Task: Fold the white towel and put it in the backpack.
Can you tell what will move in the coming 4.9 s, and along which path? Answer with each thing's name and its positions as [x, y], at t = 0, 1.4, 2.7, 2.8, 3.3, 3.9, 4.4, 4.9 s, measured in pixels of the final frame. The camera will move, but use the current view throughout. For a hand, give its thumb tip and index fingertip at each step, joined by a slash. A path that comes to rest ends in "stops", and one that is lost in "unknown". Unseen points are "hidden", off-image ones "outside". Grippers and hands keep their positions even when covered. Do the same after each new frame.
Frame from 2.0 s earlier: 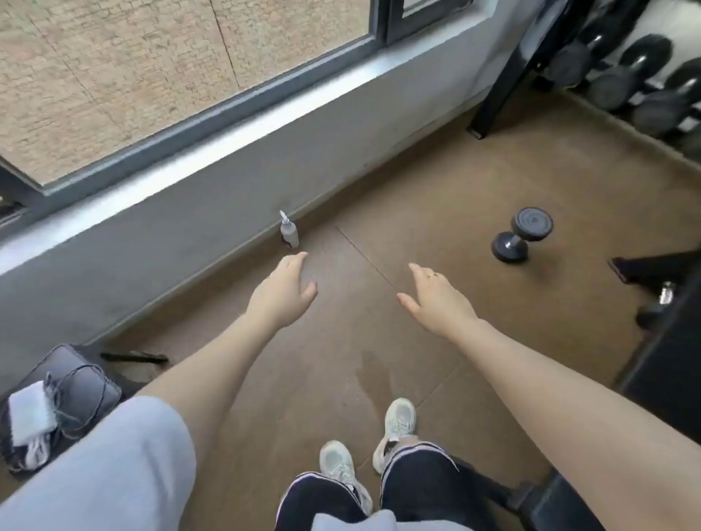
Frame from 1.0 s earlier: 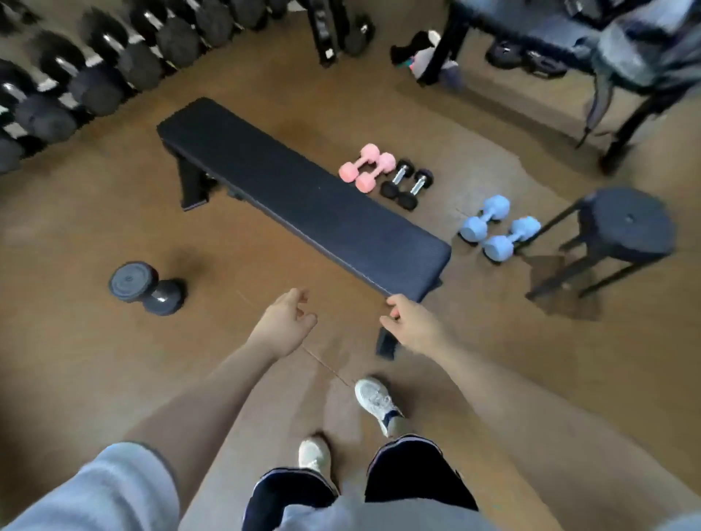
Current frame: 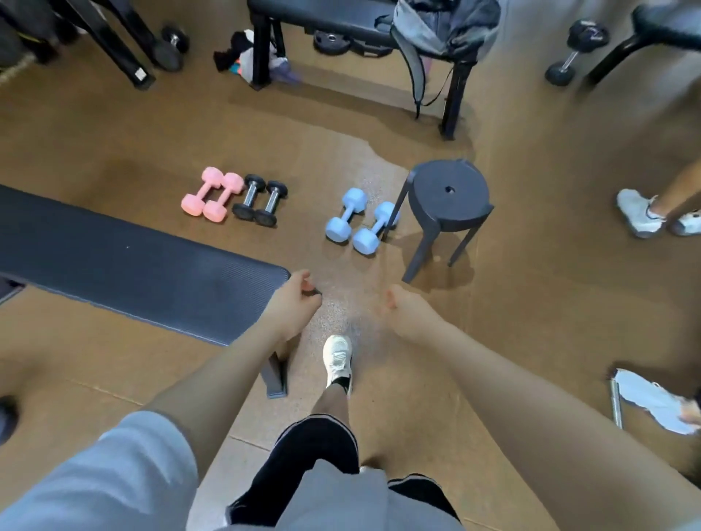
left hand: [318, 292]/[309, 267] [236, 63]/[227, 64] outside outside outside outside outside outside
right hand: [379, 301]/[383, 304] [280, 56]/[286, 63] outside outside outside outside outside outside

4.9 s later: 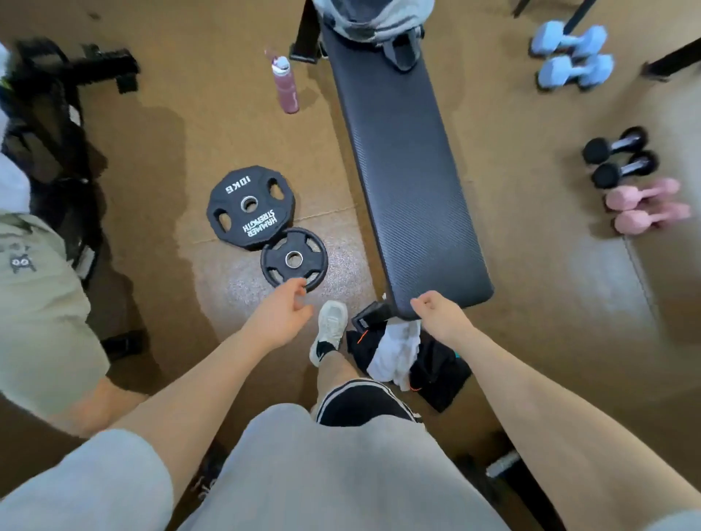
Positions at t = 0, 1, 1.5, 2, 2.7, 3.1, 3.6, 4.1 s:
white towel: [395, 351] [395, 351] [395, 351] [395, 339] [438, 366] [389, 299] [285, 113] [370, 34]
left hand: [311, 300]/[305, 272] [395, 285]/[411, 277] [425, 322]/[439, 309] [429, 317]/[452, 308] [419, 362]/[446, 357] [365, 289]/[365, 283] [258, 69]/[251, 63] outside
right hand: [414, 298]/[419, 307] [421, 367]/[404, 372] [421, 364]/[420, 361] [412, 335]/[417, 334] [442, 365]/[435, 367] [418, 291]/[414, 305] [371, 94]/[360, 110] [448, 11]/[438, 23]

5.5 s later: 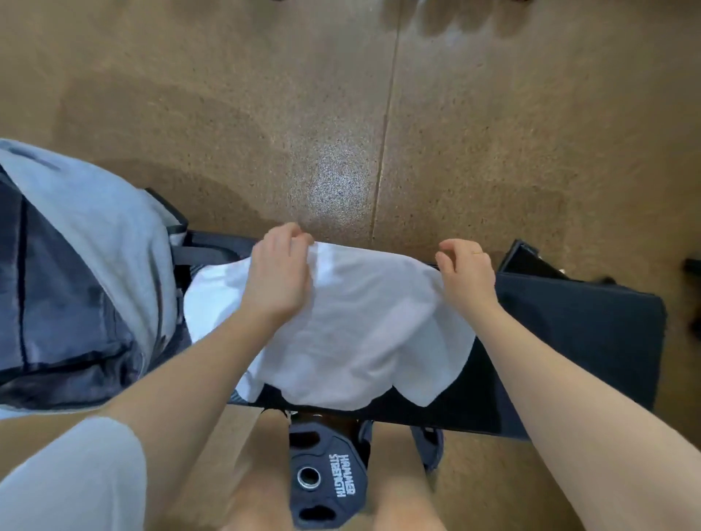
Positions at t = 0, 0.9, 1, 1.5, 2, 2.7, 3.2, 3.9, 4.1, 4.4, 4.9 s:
white towel: [340, 323] [397, 330] [398, 333] [397, 329] [403, 349] [332, 368] [308, 365] [239, 363] [298, 354] [367, 352] [410, 343]
left hand: [297, 264]/[303, 245] [409, 338]/[418, 285] [403, 341]/[415, 286] [397, 357]/[413, 306] [329, 330]/[334, 293] [268, 345]/[259, 351] [231, 379]/[226, 383] [142, 327]/[149, 323] [227, 333]/[239, 328] [366, 381]/[375, 372] [478, 395]/[485, 391]
right hand: [441, 253]/[441, 248] [554, 293]/[561, 273] [547, 305]/[575, 291] [522, 372]/[520, 386] [425, 335]/[419, 322] [243, 282]/[240, 285] [234, 229]/[217, 234] [246, 198]/[251, 225] [350, 266]/[352, 249] [461, 314]/[454, 318] [527, 305]/[521, 303]

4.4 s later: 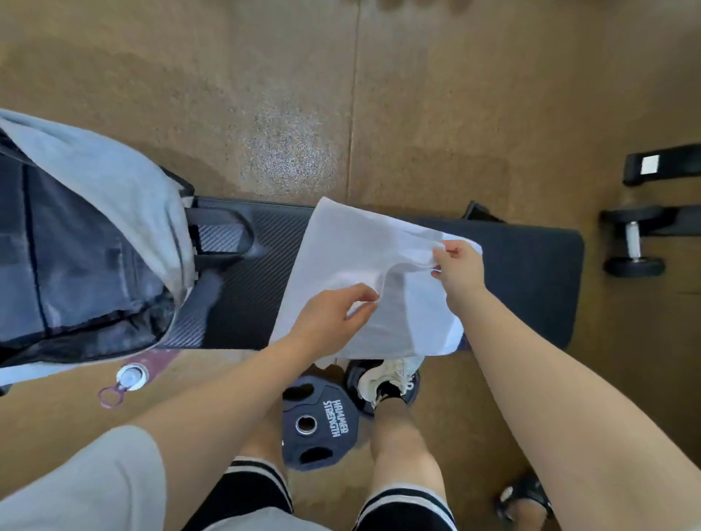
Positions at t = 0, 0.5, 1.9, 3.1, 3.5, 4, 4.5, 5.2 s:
white towel: [367, 282] [393, 283] [391, 272] [402, 277] [403, 277] [411, 333] [407, 291] [397, 281]
left hand: [372, 300]/[376, 295] [452, 313]/[457, 311] [358, 328]/[387, 278] [342, 325]/[341, 306] [335, 337]/[328, 344] [328, 368]/[317, 373] [342, 270]/[340, 268] [382, 305]/[377, 263]
right hand: [437, 248]/[432, 251] [484, 244]/[480, 243] [451, 336]/[434, 331] [461, 344]/[475, 335] [458, 342]/[457, 338] [480, 381]/[472, 373] [475, 287]/[473, 292] [387, 307]/[395, 276]

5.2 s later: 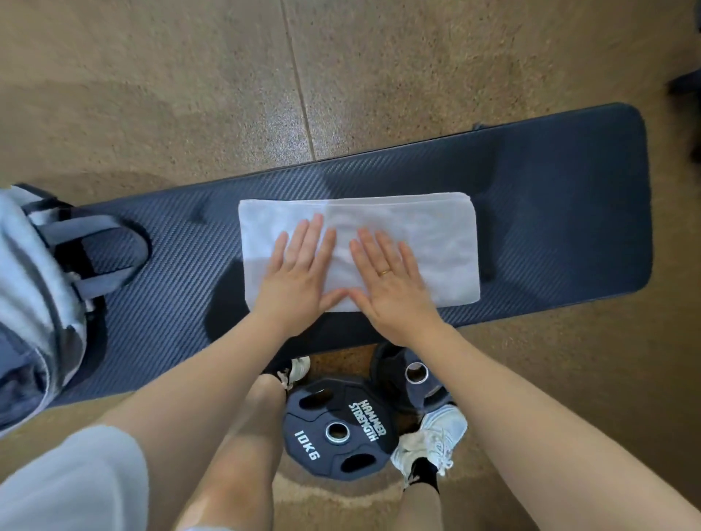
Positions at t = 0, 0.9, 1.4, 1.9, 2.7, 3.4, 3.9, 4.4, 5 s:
white towel: [359, 250] [352, 251] [316, 253] [317, 254] [317, 257] [305, 263] [42, 341] outside outside
black and gray backpack: [38, 307] [38, 307] [38, 307] [38, 307] [38, 307] [38, 307] [38, 307] [38, 307] [21, 327]
left hand: [344, 288]/[327, 233] [397, 286]/[408, 229] [363, 239]/[376, 235] [279, 254]/[257, 220] [343, 309]/[328, 257] [283, 337]/[275, 296] outside outside outside
right hand: [351, 289]/[356, 244] [438, 264]/[473, 245] [354, 280]/[381, 222] [342, 289]/[344, 223] [374, 289]/[365, 226] [326, 295]/[316, 277] [26, 324]/[43, 277] outside outside

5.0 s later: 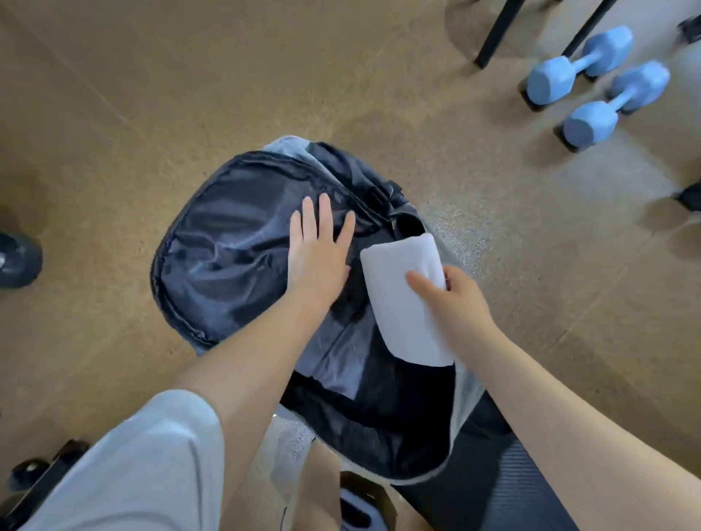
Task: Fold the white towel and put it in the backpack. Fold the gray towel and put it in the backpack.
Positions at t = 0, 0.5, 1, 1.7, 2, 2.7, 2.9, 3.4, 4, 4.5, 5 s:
white towel: [405, 300] [392, 285] [334, 268] hidden hidden hidden hidden hidden hidden hidden hidden
black and gray backpack: [312, 301] [324, 303] [324, 295] [321, 292] [332, 308] [332, 308] hidden hidden hidden hidden hidden
left hand: [349, 259]/[349, 206] [305, 218]/[312, 199] [301, 223]/[306, 196] [325, 254]/[326, 223] [409, 319]/[420, 286] outside unknown
right hand: [412, 272]/[425, 287] [388, 258]/[405, 279] [343, 254]/[372, 249] [372, 307]/[371, 295] [505, 422]/[494, 411] outside outside outside outside outside outside

